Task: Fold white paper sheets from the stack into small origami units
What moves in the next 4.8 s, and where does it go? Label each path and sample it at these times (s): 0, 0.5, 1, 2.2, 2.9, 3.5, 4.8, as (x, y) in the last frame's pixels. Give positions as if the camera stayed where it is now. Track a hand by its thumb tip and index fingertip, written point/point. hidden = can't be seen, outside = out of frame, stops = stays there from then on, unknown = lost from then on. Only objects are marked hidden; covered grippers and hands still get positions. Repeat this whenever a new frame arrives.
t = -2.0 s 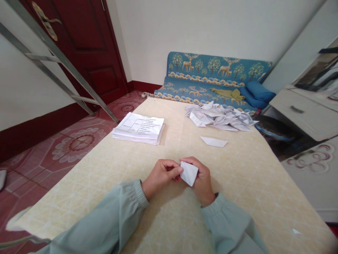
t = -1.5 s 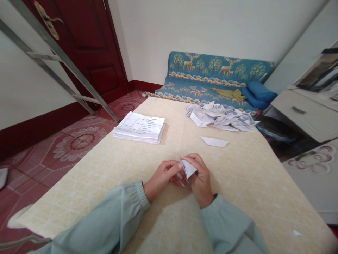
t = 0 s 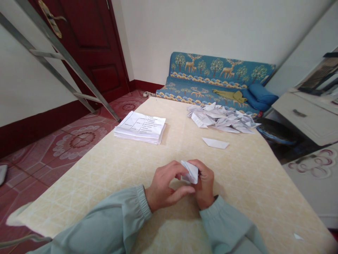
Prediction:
small folded white paper: (190, 171) (192, 174) (186, 167) (186, 172) (184, 161) (182, 170) (183, 179)
left hand: (191, 186)/(189, 175) (186, 169)/(186, 167) (181, 162)/(179, 161) (188, 175)/(186, 168) (185, 166)/(186, 160) (185, 168)/(181, 170) (190, 182)/(181, 185)
right hand: (187, 171)/(186, 168) (185, 169)/(186, 169) (187, 164)/(188, 160) (183, 170)/(187, 171) (186, 164)/(185, 160) (187, 164)/(187, 172) (184, 165)/(190, 177)

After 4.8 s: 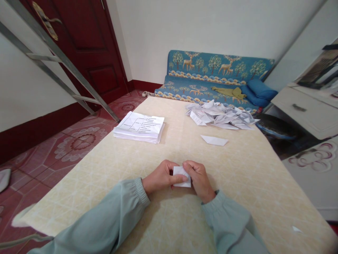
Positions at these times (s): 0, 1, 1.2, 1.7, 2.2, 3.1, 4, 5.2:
small folded white paper: (182, 176) (181, 164) (180, 167) (181, 167) (183, 163) (185, 171) (181, 155) (179, 167)
left hand: (188, 179)/(180, 183) (183, 164)/(180, 163) (183, 164)/(179, 168) (179, 159)/(176, 173) (181, 162)/(176, 171) (184, 167)/(175, 176) (181, 163)/(178, 147) (180, 165)/(186, 158)
right hand: (183, 163)/(189, 175) (183, 162)/(183, 168) (184, 162)/(186, 171) (183, 162)/(183, 160) (188, 159)/(187, 165) (185, 161)/(186, 162) (184, 162)/(184, 157) (185, 165)/(182, 159)

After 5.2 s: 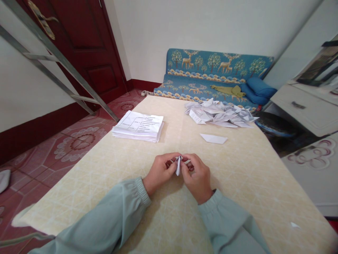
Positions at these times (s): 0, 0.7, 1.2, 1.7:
small folded white paper: (178, 166) (176, 172) (175, 173) (182, 163)
left hand: (179, 163)/(185, 156) (181, 165)/(183, 165) (183, 172)/(182, 173) (176, 155)/(180, 155)
right hand: (184, 163)/(181, 158) (182, 166)/(179, 161) (178, 169)/(176, 163) (185, 162)/(185, 163)

